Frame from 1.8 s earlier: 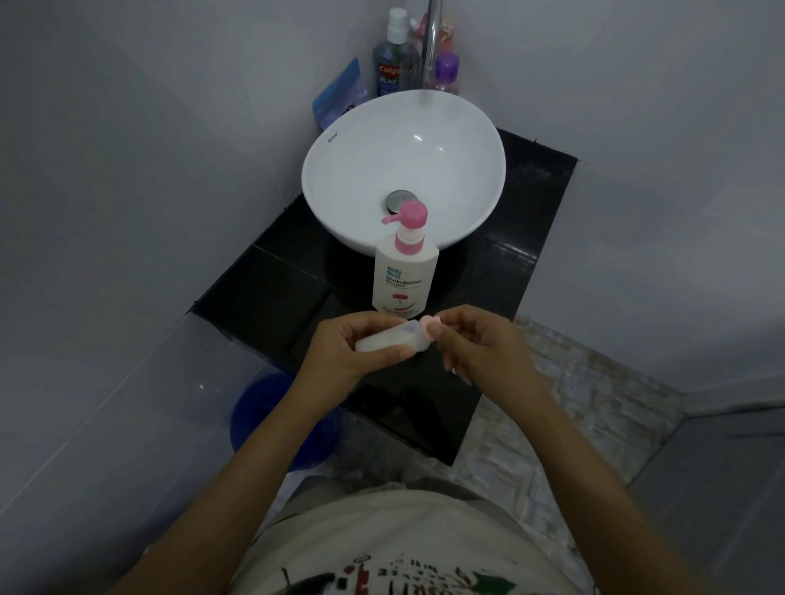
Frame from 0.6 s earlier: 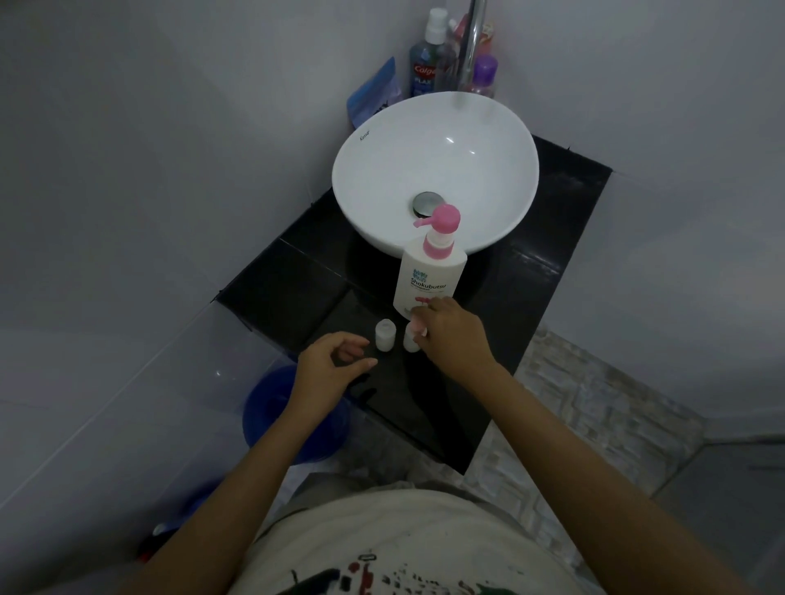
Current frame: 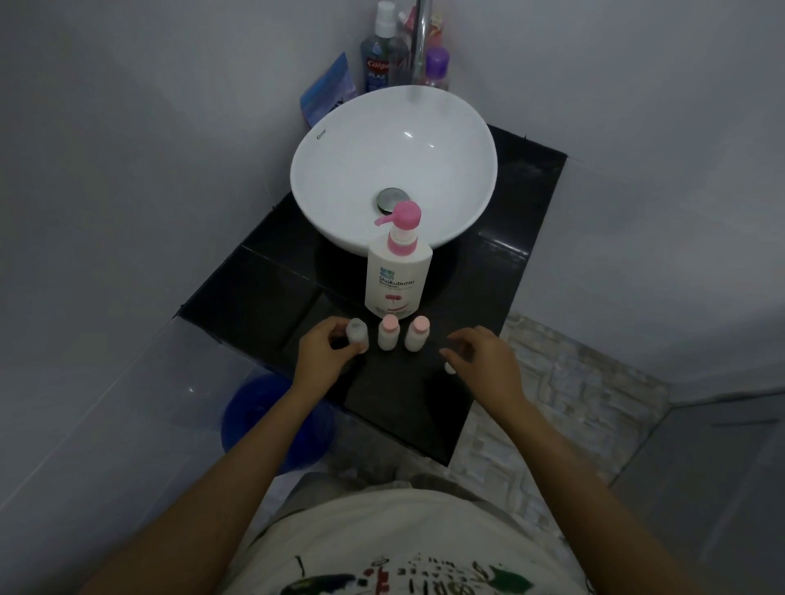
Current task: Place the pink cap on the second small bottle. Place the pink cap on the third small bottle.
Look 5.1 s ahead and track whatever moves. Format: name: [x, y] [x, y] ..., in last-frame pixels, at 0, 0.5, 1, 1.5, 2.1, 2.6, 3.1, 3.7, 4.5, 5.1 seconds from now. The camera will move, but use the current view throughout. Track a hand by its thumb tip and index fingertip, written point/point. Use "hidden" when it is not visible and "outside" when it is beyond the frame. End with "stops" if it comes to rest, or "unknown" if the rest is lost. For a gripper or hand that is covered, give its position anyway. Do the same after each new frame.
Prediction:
small translucent white bottle: [357, 335] [343, 340] [379, 353] [391, 353] [387, 350] [387, 352] [385, 358] [383, 364] [364, 339] [366, 335]
small white bottle cap: [450, 367] [450, 365] [428, 321] [436, 342] [428, 334] [428, 337] [427, 344] [417, 348] [366, 324] [365, 325]
left hand: [363, 345]/[358, 326] [345, 344]/[338, 321] [381, 353]/[386, 330] [398, 357]/[404, 329] [390, 351]/[397, 325] [392, 354]/[400, 328] [392, 358]/[402, 333] [390, 368]/[393, 337] [375, 352]/[367, 326] [351, 351]/[357, 312]
right hand: [441, 348]/[450, 334] [446, 361]/[453, 363] [432, 327]/[422, 309] [436, 327]/[432, 346] [427, 337]/[422, 322] [428, 326]/[428, 335] [423, 344]/[417, 335] [415, 331]/[416, 343] [423, 328]/[426, 326] [449, 307]/[454, 300]

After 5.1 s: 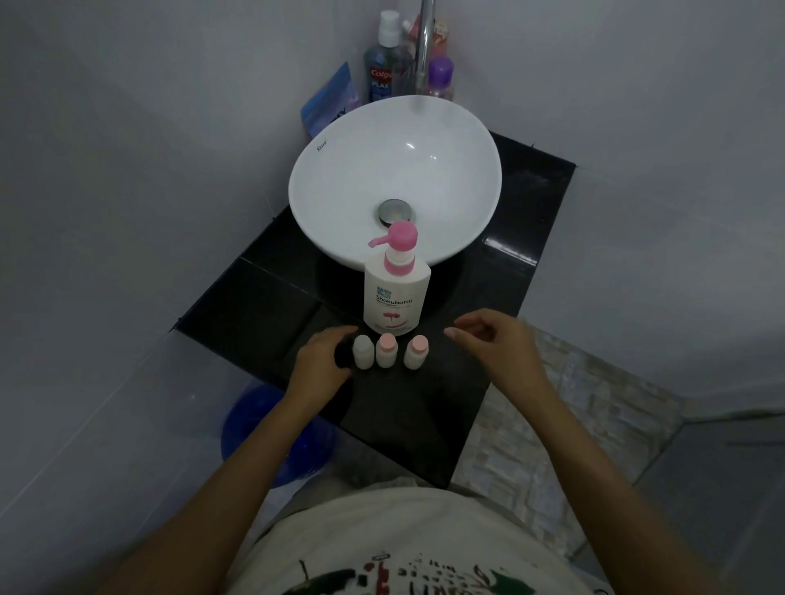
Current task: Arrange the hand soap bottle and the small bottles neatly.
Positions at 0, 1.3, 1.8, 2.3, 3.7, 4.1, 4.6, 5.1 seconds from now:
white soap bottle with pink pump: [396, 291] [322, 279] [222, 254] [199, 250] stops
small bottle with pink cap: [386, 351] [386, 351] [386, 351] [386, 351] [384, 349] [334, 321] [242, 286] [239, 284]
small translucent white bottle: [363, 353] [363, 353] [363, 353] [363, 353] [364, 353] [300, 328] [224, 311] [224, 301]
small white bottle cap: [362, 343] [362, 343] [362, 343] [362, 343] [363, 344] [294, 320] [216, 303] [217, 292]
left hand: [348, 369]/[355, 328] [313, 304]/[301, 278] [225, 278]/[201, 264] [205, 271]/[182, 262] [368, 365]/[365, 344] [306, 339]/[294, 318] [236, 316]/[221, 311] [234, 305]/[218, 300]
right hand: [447, 329]/[453, 321] [353, 287]/[347, 273] [251, 256]/[238, 243] [230, 253]/[216, 239] [383, 356]/[391, 343] [334, 328]/[341, 312] [242, 290]/[252, 281] [239, 289]/[245, 288]

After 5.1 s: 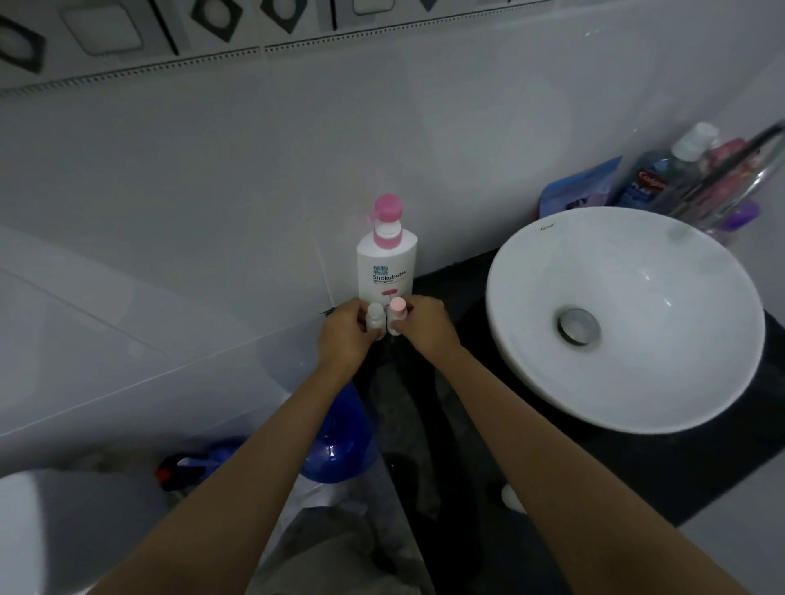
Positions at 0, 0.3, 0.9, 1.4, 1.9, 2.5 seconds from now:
small bottle with pink cap: [512, 498] [512, 498] [512, 498] [524, 501] [451, 364] [416, 306]
left hand: [382, 332]/[372, 319] [380, 345]/[365, 317] [422, 430]/[424, 398] [424, 457]/[408, 426] [407, 462]/[414, 421] [411, 460]/[417, 417]
right hand: [394, 322]/[399, 322] [397, 330]/[405, 327] [488, 407]/[502, 388] [516, 505]/[533, 496] [446, 373]/[458, 372] [411, 310]/[421, 313]

